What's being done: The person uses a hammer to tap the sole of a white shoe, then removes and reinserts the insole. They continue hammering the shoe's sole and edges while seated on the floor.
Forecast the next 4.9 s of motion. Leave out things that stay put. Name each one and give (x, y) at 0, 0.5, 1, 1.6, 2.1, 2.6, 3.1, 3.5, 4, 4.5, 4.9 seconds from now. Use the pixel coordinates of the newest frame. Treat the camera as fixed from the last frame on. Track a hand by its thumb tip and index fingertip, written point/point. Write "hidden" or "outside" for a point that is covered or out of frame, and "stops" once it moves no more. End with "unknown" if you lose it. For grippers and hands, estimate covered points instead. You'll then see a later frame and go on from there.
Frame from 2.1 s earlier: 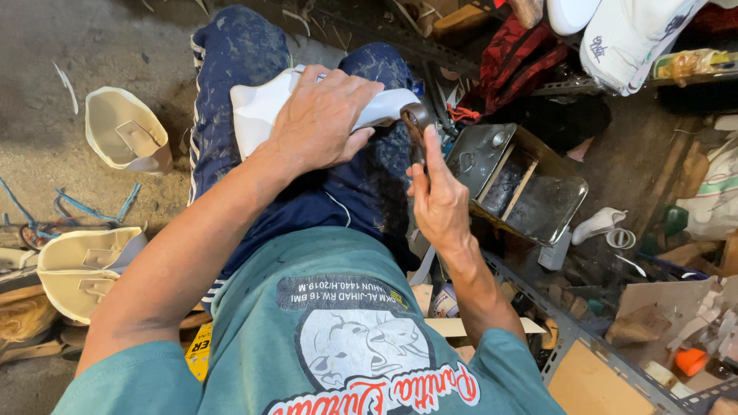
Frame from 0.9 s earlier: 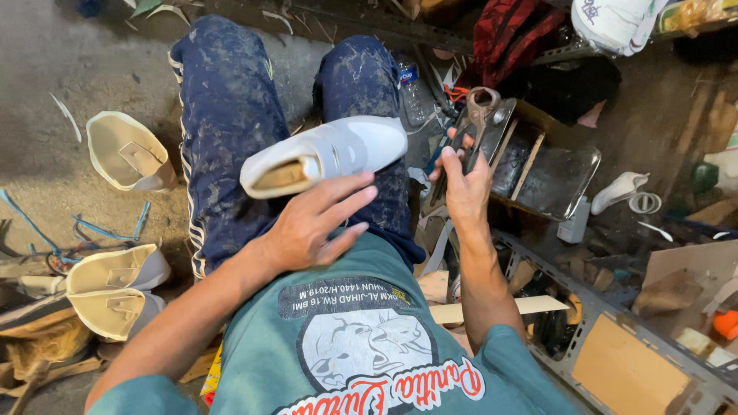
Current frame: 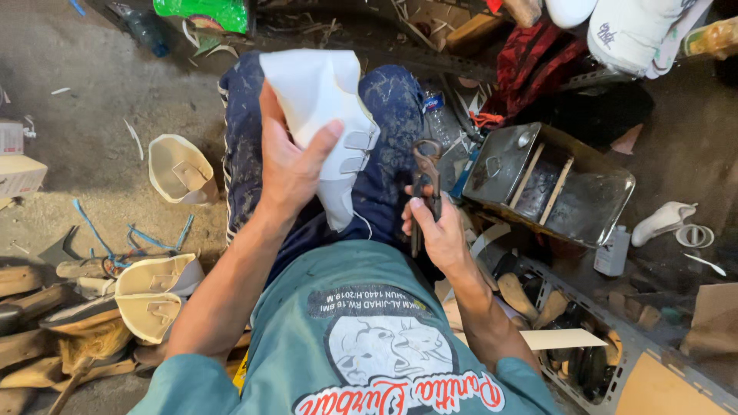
white strapped shoe on a last: (325, 129) (348, 138) (347, 102) (371, 144) (328, 80) (342, 161) (319, 94) (361, 153) (324, 175) (328, 176) (279, 105)
metal lasting pincers: (423, 190) (395, 75) (429, 148) (429, 228) (375, 140) (402, 226) (390, 215) hidden hidden hidden (388, 230)
left hand: (337, 124)/(289, 72) (328, 111)/(334, 91) (368, 138)/(330, 51) (372, 162)/(378, 109) (344, 108)/(316, 27) (357, 196)/(317, 127) (333, 129)/(294, 47) (315, 117)/(325, 94) (287, 144)/(346, 110) (297, 142)/(347, 111) (224, 78)/(287, 45)
right hand: (416, 199)/(408, 191) (364, 116)/(389, 90) (411, 165)/(404, 156) (428, 243)/(414, 236) (362, 143)/(363, 131) (394, 215)/(391, 198) (391, 226)/(394, 209) (377, 206)/(382, 170) (386, 194)/(379, 167) (384, 191)/(377, 171) (396, 190)/(389, 170)

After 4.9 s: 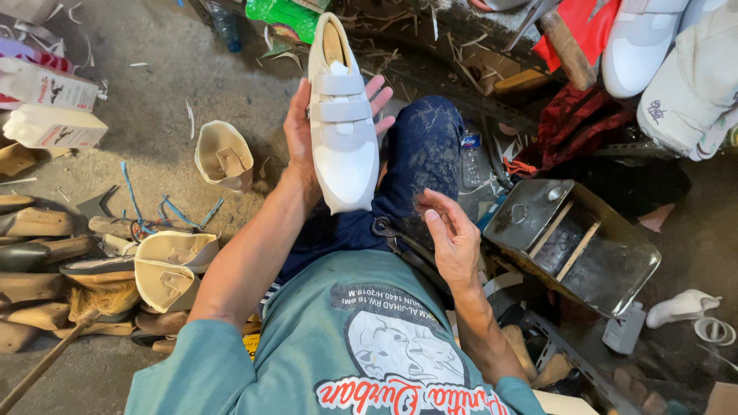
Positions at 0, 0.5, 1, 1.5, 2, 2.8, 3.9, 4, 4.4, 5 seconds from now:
white strapped shoe on a last: (343, 115) (336, 105) (333, 103) (329, 100) (339, 113) (398, 138) (394, 151) (400, 138) (402, 169) (402, 156)
left hand: (304, 83)/(361, 67) (296, 74)/(352, 50) (288, 70)/(347, 44) (283, 69)/(339, 44) (300, 79)/(357, 51) (411, 185)/(336, 96) (406, 164)/(388, 84) (402, 173)/(394, 86) (388, 202)/(411, 120) (394, 187)/(402, 105)
right hand: (430, 213)/(426, 194) (430, 219)/(427, 200) (427, 221)/(422, 202) (423, 221)/(420, 203) (422, 221)/(418, 203) (448, 153)/(433, 130) (424, 166)/(431, 144) (427, 170)/(429, 145) (417, 188)/(424, 167) (416, 192)/(425, 161)

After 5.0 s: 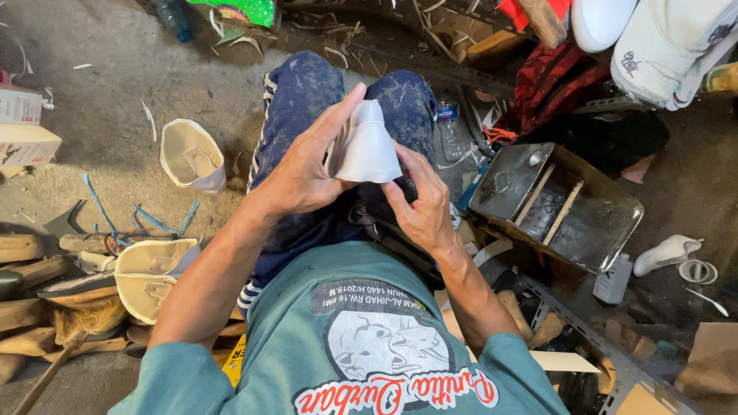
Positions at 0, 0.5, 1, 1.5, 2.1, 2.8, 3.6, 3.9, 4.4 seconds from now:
white strapped shoe on a last: (367, 144) (349, 154) (348, 127) (347, 129) (352, 152) (366, 176) (369, 135) (357, 146) (361, 145)
metal lasting pincers: (390, 235) (403, 248) (441, 244) (397, 243) stops
left hand: (362, 178)/(357, 89) (312, 105)/(357, 98) (311, 75)/(358, 73) (308, 77)/(354, 72) (345, 119)/(371, 74) (342, 115)/(381, 122) (356, 136)/(344, 124) (335, 144)/(333, 144) (345, 137)/(342, 138)
right hand: (386, 180)/(392, 145) (400, 217)/(411, 220) (457, 238)/(423, 233) (409, 231)/(416, 202) (401, 214)/(405, 188) (383, 220)/(416, 174) (393, 133)/(396, 127) (363, 152)/(387, 135) (382, 134)/(388, 139)

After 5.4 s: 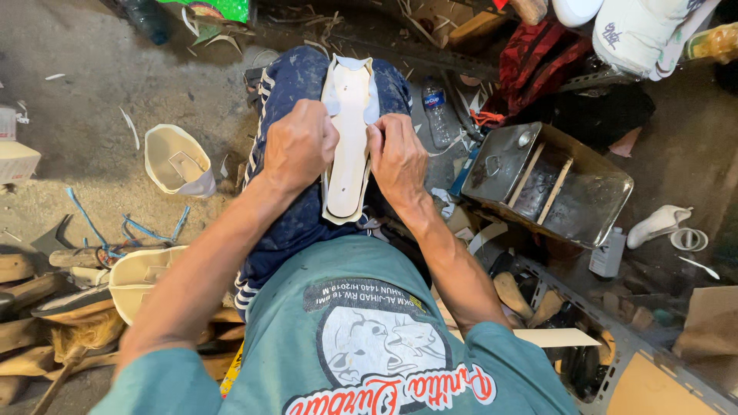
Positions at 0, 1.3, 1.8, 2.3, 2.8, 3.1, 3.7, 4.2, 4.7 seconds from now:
white strapped shoe on a last: (348, 138) (356, 142) (356, 140) (359, 144) (360, 143) (356, 141) (357, 148) (366, 136) (358, 125)
left hand: (325, 120)/(318, 125) (337, 112)/(332, 118) (317, 110)/(318, 110) (368, 112)/(352, 76) (378, 109)/(383, 93) (374, 104)/(380, 89) (371, 108)/(380, 92) (357, 94)/(367, 55) (286, 129)/(294, 72)
right hand: (372, 126)/(378, 131) (384, 127)/(385, 128) (361, 120)/(396, 75) (376, 112)/(393, 62) (381, 70)/(381, 66) (371, 86)/(368, 46) (384, 58)/(375, 34) (446, 95)/(434, 63) (437, 128)/(429, 102)

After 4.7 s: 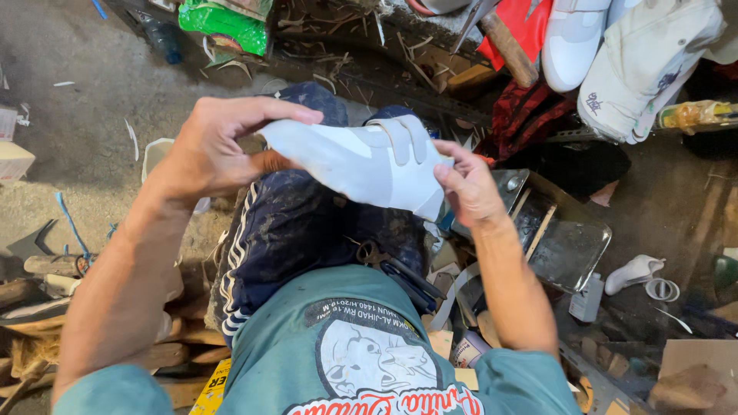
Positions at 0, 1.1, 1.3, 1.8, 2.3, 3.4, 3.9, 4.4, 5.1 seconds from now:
white strapped shoe on a last: (363, 164) (330, 150) (327, 148) (328, 146) (334, 155) (344, 151) (328, 146) (323, 155) (329, 146)
left hand: (300, 165)/(312, 115) (265, 146)/(267, 146) (263, 137)/(264, 137) (247, 134)/(245, 141) (239, 145)/(238, 150) (262, 152)/(260, 146) (245, 142)/(244, 142) (239, 143)/(242, 148) (239, 138)/(239, 135)
right hand: (435, 171)/(428, 145) (388, 171)/(396, 150) (387, 170)/(396, 149) (390, 172)/(402, 144) (405, 185)/(420, 148) (407, 174)/(419, 151) (390, 168)/(403, 144) (398, 192)/(418, 137) (392, 172)/(401, 148)

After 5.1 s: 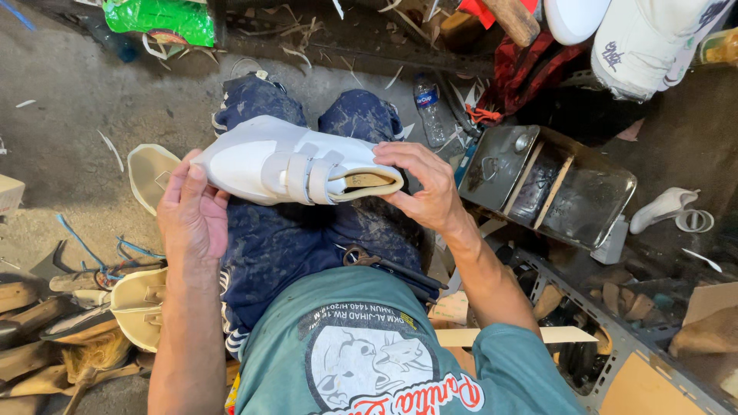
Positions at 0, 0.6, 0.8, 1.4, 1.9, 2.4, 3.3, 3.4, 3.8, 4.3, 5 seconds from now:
white strapped shoe on a last: (295, 165) (298, 170) (298, 169) (294, 168) (298, 166) (305, 167) (307, 175) (307, 174) (306, 170) (307, 171) (338, 200)
left hand: (198, 168)/(198, 163) (199, 177)/(202, 179) (200, 178)/(201, 180) (213, 169)/(213, 171) (211, 164)/(211, 167) (207, 176)/(208, 179) (202, 179)/(204, 184) (202, 180)/(205, 184) (206, 177)/(208, 180) (216, 173)/(215, 177) (255, 209)/(258, 211)
right hand: (368, 191)/(375, 161) (378, 188)/(378, 154) (377, 190)/(378, 160) (373, 188)/(373, 163) (369, 188)/(372, 158) (408, 168)/(384, 149) (387, 214)/(386, 166) (386, 201)/(387, 167) (386, 196)/(388, 166) (384, 195)/(388, 163) (269, 230)/(241, 216)

